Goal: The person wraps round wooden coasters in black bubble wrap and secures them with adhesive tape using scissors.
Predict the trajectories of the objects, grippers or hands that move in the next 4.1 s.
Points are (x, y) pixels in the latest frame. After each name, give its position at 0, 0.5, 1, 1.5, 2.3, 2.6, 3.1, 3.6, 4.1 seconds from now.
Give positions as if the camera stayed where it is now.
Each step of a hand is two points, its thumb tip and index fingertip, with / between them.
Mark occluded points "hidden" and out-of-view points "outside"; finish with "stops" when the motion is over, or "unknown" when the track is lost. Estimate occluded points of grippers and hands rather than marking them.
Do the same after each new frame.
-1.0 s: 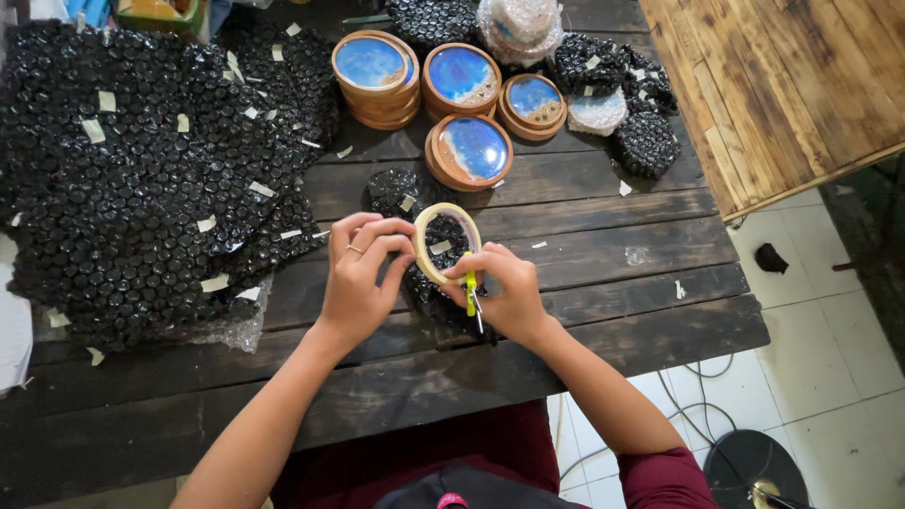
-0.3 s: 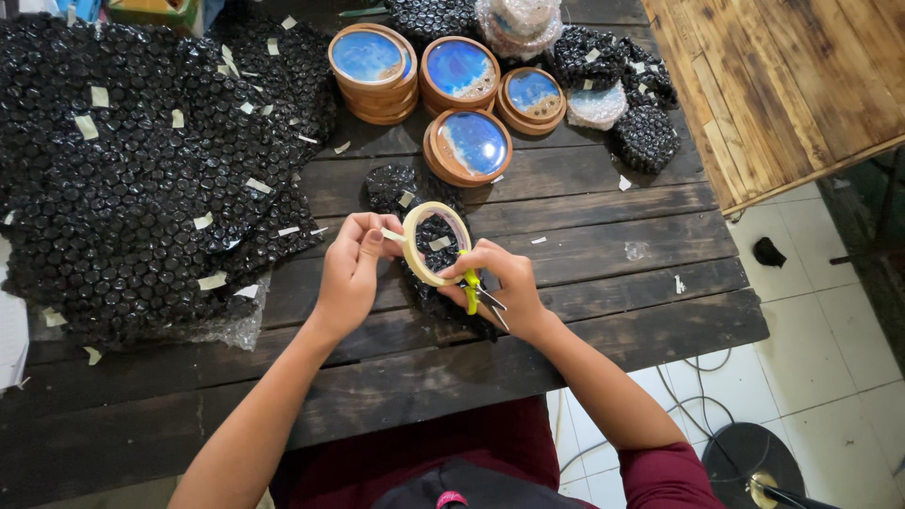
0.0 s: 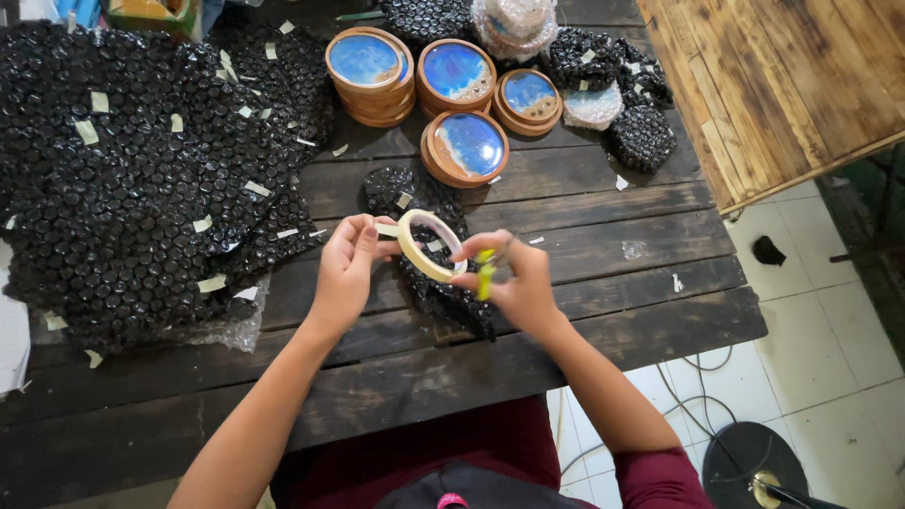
roll of masking tape: (431, 246) (451, 240) (451, 235) (455, 252) (461, 263) (454, 265) (505, 248) (534, 224) (533, 224)
yellow-green handled scissors: (486, 271) (421, 330) (419, 326) (416, 296) (421, 291) (477, 331) (527, 285) (558, 223) (547, 214)
small piece of masking tape: hidden hidden hidden hidden (399, 246) (393, 244) (413, 253) stops
left hand: (369, 227)/(376, 229) (385, 240)/(396, 235) (380, 240)/(394, 236) (388, 241)/(403, 239) (396, 244)/(412, 245) (389, 243)/(402, 245) (403, 255)/(412, 262) stops
right hand: (448, 278)/(459, 253) (407, 360)/(390, 356) (403, 358)/(396, 354) (397, 324)/(394, 321) (407, 312)/(402, 312) (419, 352)/(437, 319) (493, 286)/(507, 275) (564, 242)/(566, 227) (554, 241)/(564, 213)

